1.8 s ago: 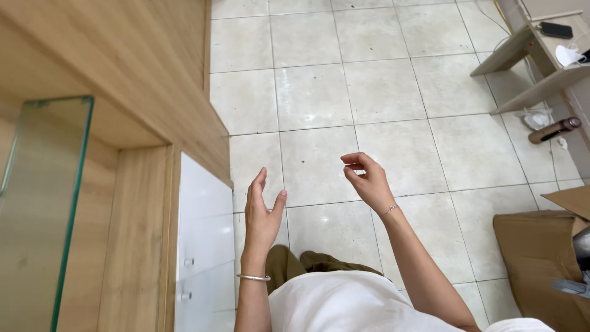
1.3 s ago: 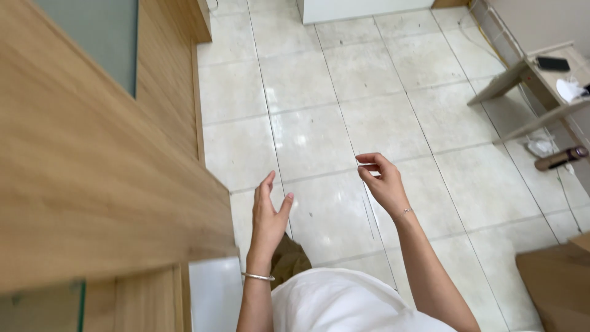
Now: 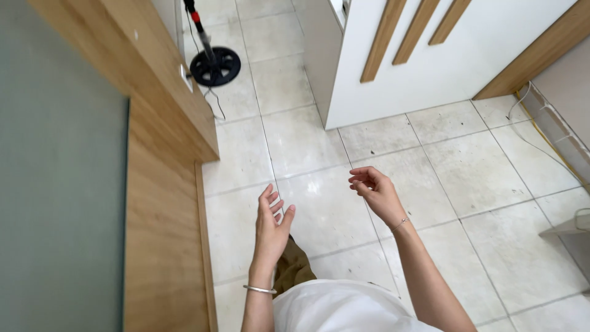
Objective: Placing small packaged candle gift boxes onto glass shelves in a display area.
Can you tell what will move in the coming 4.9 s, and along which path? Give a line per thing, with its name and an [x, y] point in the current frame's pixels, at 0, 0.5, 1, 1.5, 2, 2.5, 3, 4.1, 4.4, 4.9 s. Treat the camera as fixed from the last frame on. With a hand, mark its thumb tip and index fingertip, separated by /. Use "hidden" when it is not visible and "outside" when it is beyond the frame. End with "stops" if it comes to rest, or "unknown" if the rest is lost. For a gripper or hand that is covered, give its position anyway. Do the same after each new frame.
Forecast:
left hand: [293, 207]/[271, 185] [260, 68]/[248, 56] outside outside outside outside outside outside outside outside
right hand: [358, 183]/[351, 174] [313, 62]/[311, 60] outside outside outside outside outside outside outside outside

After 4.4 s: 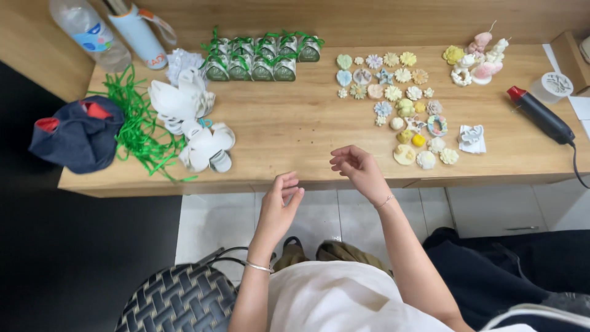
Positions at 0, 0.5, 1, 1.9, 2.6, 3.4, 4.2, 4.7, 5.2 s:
green and white gift box with green ribbon: [285, 70] [285, 70] [285, 70] [253, 86] outside outside outside outside outside
left hand: [302, 190]/[294, 173] [274, 148]/[267, 140] [275, 147]/[267, 143] [267, 136]/[235, 137] outside outside outside outside outside
right hand: [341, 164]/[334, 155] [322, 82]/[319, 76] [292, 66]/[289, 54] [252, 69]/[250, 65] outside outside outside unknown

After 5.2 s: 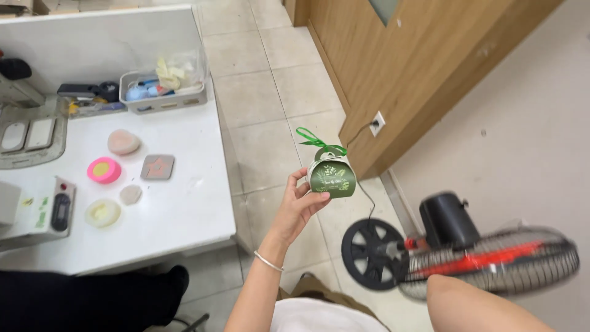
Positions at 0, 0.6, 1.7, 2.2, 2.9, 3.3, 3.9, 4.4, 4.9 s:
green and white gift box with green ribbon: [332, 175] [300, 37] outside outside outside outside outside outside outside
left hand: [323, 195]/[310, 170] [296, 45]/[284, 39] outside outside outside outside outside outside outside
right hand: outside/[571, 180] [427, 60]/[421, 46] outside outside outside outside outside outside outside

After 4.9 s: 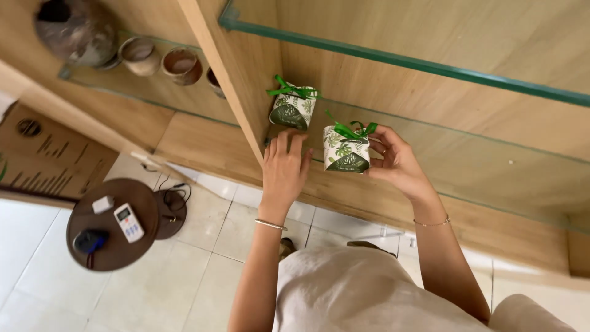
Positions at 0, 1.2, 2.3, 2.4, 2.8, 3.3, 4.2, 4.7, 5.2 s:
green and white gift box with green ribbon: [347, 150] [327, 143] hidden hidden hidden hidden hidden hidden hidden
left hand: [309, 151]/[304, 136] [292, 173]/[296, 143] outside outside outside outside outside outside outside
right hand: [366, 171]/[363, 127] [334, 173]/[359, 118] outside outside outside outside outside outside unknown

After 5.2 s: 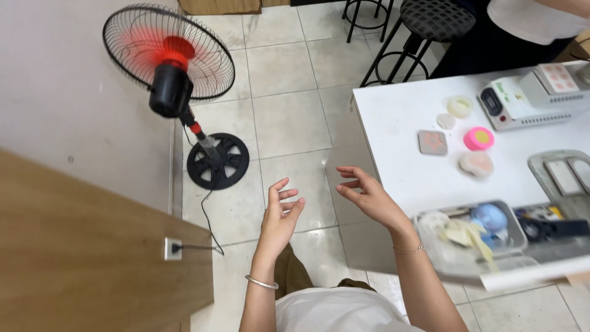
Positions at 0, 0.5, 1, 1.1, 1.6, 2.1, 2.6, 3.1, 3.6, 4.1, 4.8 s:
left hand: [303, 201]/[287, 180] [273, 48]/[271, 39] outside outside outside outside outside outside outside outside outside
right hand: [338, 187]/[337, 170] [308, 47]/[313, 41] outside outside outside outside outside outside outside outside outside

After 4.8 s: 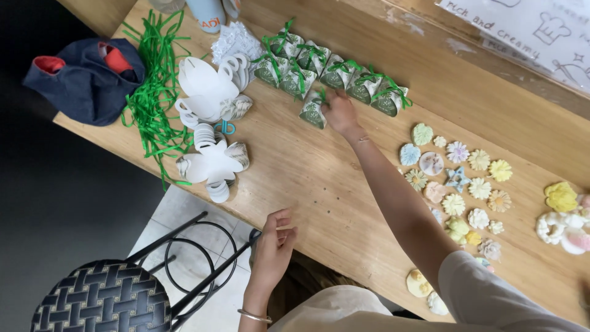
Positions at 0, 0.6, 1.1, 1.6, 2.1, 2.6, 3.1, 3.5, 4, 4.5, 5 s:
green and white gift box with green ribbon: [314, 111] [219, 227] outside outside outside outside outside outside outside outside outside
left hand: [295, 230]/[287, 211] [202, 253]/[175, 230] outside outside outside outside outside outside outside outside outside
right hand: [323, 106]/[326, 98] [214, 201]/[202, 200] outside outside outside outside outside outside outside outside outside

